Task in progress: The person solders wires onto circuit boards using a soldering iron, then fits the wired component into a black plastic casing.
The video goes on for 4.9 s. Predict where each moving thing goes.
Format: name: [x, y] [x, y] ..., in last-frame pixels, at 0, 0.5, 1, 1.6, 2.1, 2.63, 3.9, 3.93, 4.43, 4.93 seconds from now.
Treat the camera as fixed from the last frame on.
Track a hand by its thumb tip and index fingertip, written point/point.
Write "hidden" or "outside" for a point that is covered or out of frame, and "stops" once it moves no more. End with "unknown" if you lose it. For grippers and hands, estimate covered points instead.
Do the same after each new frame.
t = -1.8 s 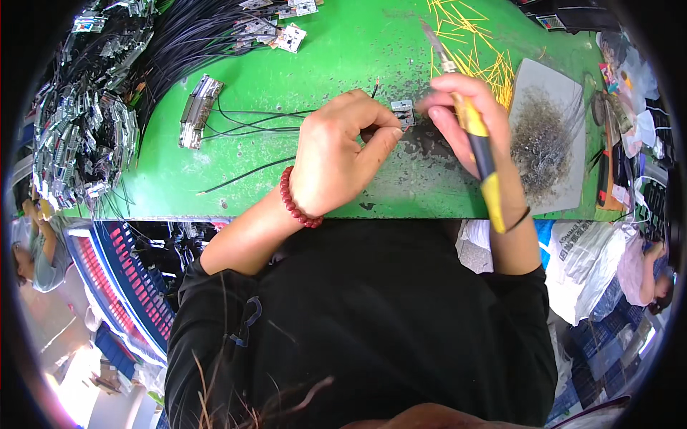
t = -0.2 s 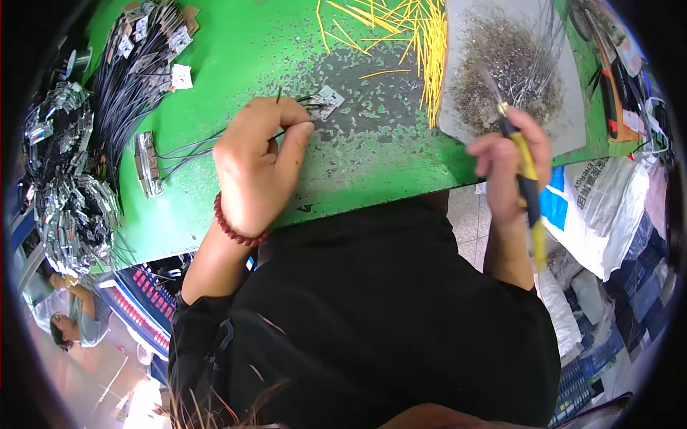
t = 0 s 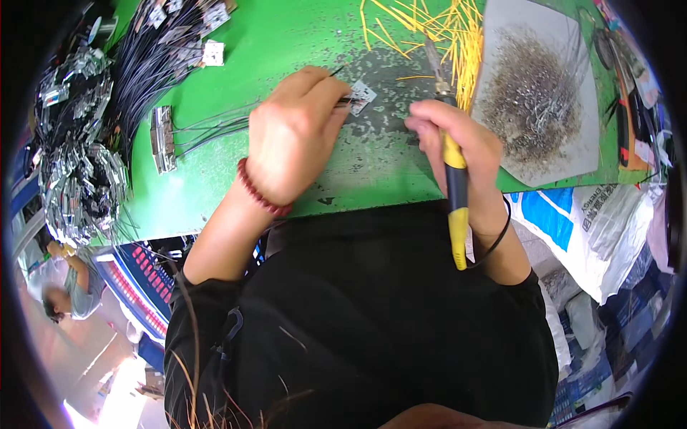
yellow and black soldering iron: [453, 150] [409, 124] [405, 120] [521, 144] [582, 197] [582, 189] [476, 139] [476, 139] [486, 137] [483, 135]
left hand: [341, 108]/[341, 95] [351, 111]/[346, 107] [347, 114]/[356, 106] [352, 115]/[361, 107] [335, 114]/[356, 102] [332, 117]/[355, 102] [351, 122]/[364, 107] [352, 122]/[364, 107] [354, 119]/[360, 109] [346, 114]/[364, 102]
right hand: [418, 126]/[415, 107] [377, 118]/[369, 81] [379, 113]/[363, 81] [510, 148]/[498, 86] [573, 173]/[577, 165] [577, 165]/[581, 162] [443, 131]/[458, 114] [443, 131]/[457, 115] [458, 130]/[468, 112] [450, 127]/[461, 107]

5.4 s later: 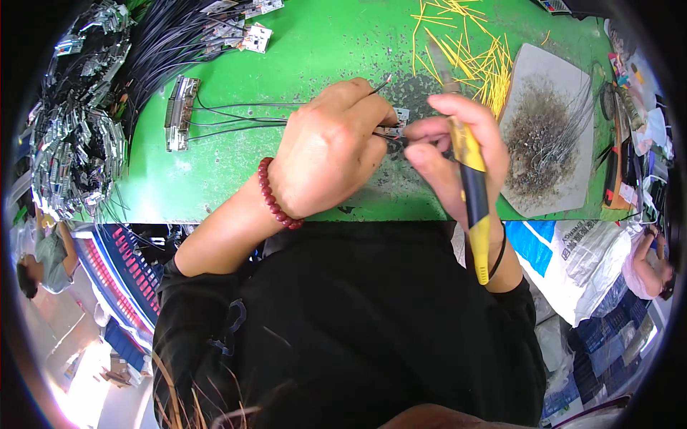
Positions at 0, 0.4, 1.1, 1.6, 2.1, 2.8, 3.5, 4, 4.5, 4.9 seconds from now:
yellow and black soldering iron: [466, 152] [467, 144] [420, 138] [566, 228] [564, 241] [566, 238] [500, 203] [483, 197] stops
left hand: [367, 130]/[382, 119] [377, 136]/[370, 137] [388, 127]/[387, 124] [381, 130]/[384, 126] [371, 127]/[374, 125] [372, 129]/[376, 127] [385, 129]/[386, 125] stops
right hand: [406, 143]/[429, 100] [411, 128]/[420, 96] [406, 132]/[395, 97] [578, 227]/[568, 191] [559, 221]/[563, 217] [563, 220]/[567, 219] [474, 186]/[486, 176] [455, 182]/[470, 171] [457, 183]/[474, 171] [459, 181]/[476, 170]

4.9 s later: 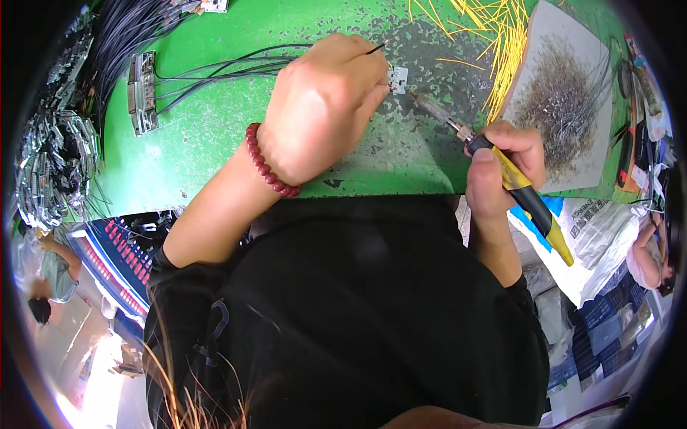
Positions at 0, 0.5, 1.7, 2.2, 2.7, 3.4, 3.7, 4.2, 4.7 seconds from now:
yellow and black soldering iron: [503, 168] [499, 166] [489, 74] [471, 106] [461, 107] [501, 128] [512, 172] [497, 169] [495, 157]
left hand: [373, 85]/[376, 80] [376, 80]/[375, 75] [383, 81]/[379, 76] [387, 76]/[378, 65] [382, 78]/[377, 72] [379, 79]/[371, 74] [381, 79]/[373, 77] [379, 78]/[370, 77] [375, 86]/[378, 76]
right hand: [469, 150]/[489, 137] [464, 148]/[484, 134] [426, 41]/[433, 3] [420, 75]/[440, 42] [418, 80]/[426, 44] [464, 90]/[473, 54] [507, 161]/[490, 99] [467, 150]/[489, 131] [456, 131]/[467, 96]

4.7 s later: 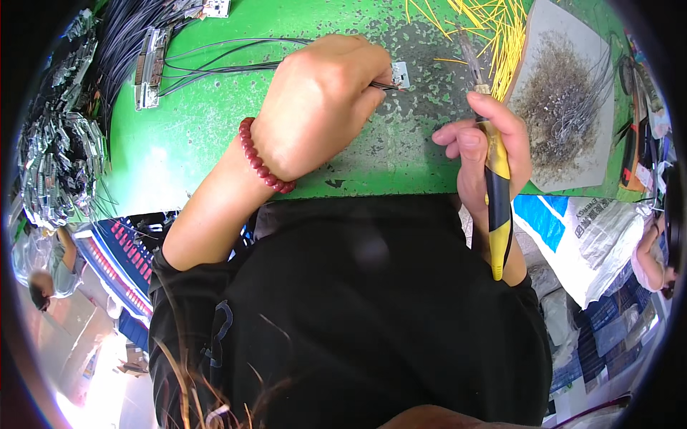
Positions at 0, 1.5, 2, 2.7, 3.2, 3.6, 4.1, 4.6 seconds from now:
yellow and black soldering iron: [495, 156] [505, 173] [468, 109] [516, 167] [507, 171] [503, 170] [496, 164] [497, 164]
left hand: [375, 87]/[378, 77] [375, 76]/[373, 58] [377, 78]/[376, 58] [395, 72]/[380, 69] [387, 75]/[380, 69] stops
right hand: [455, 130]/[466, 95] [486, 155]/[501, 132] [412, 80]/[423, 40] [508, 154]/[494, 92] [482, 154]/[501, 132] [469, 151]/[491, 134] [462, 146]/[484, 132] [464, 146]/[486, 132]

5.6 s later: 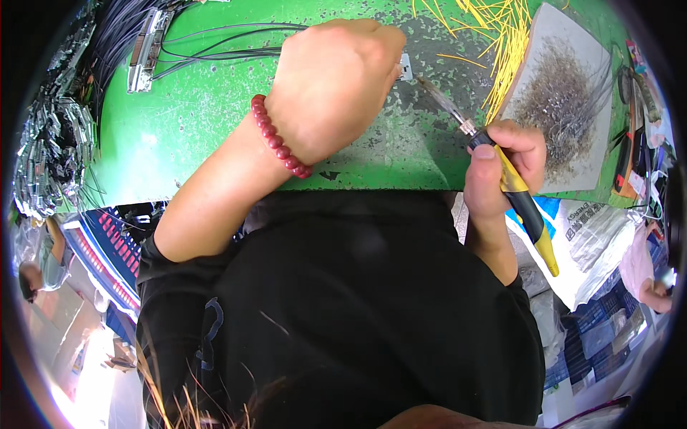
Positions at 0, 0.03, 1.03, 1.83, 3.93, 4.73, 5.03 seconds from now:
yellow and black soldering iron: [501, 167] [502, 168] [500, 150] [501, 149] [523, 143] [592, 197] [562, 144]
black plastic casing: hidden hidden hidden hidden hidden [397, 34] [344, 34]
right hand: [473, 148]/[493, 134] [474, 148]/[493, 133] [467, 125]/[485, 115] [462, 119]/[481, 112] [507, 109]/[509, 85] [571, 133]/[620, 134] [549, 74]/[576, 66]

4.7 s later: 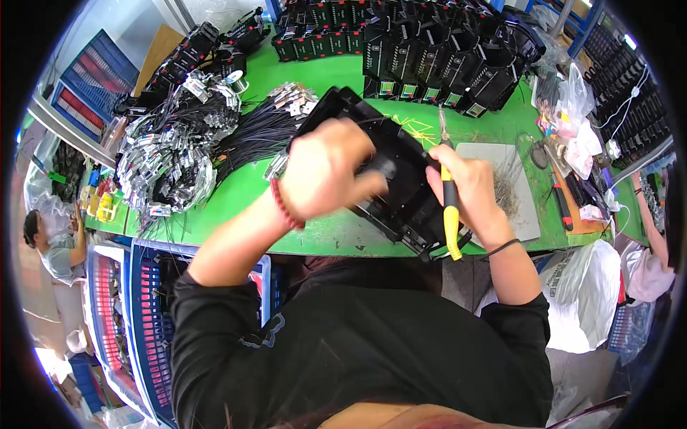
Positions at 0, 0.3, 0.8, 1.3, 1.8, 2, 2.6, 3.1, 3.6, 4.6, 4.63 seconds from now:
yellow and black soldering iron: [449, 184] [435, 181] [411, 126] [426, 193] [430, 201] [429, 204] [427, 201] [420, 196] [425, 199] stops
black plastic casing: [384, 174] [369, 178] [359, 148] [351, 164] stops
left hand: [370, 178]/[364, 151] [361, 165]/[360, 161] [376, 176]/[375, 173] [389, 193]/[388, 188] [386, 192]/[385, 191] stops
right hand: [429, 172]/[432, 159] [424, 165]/[420, 155] [403, 120]/[395, 114] [401, 193]/[410, 174] [405, 199]/[413, 184] [403, 200]/[412, 185] [404, 198]/[411, 182] [396, 195]/[403, 177] [401, 196]/[409, 177] stops

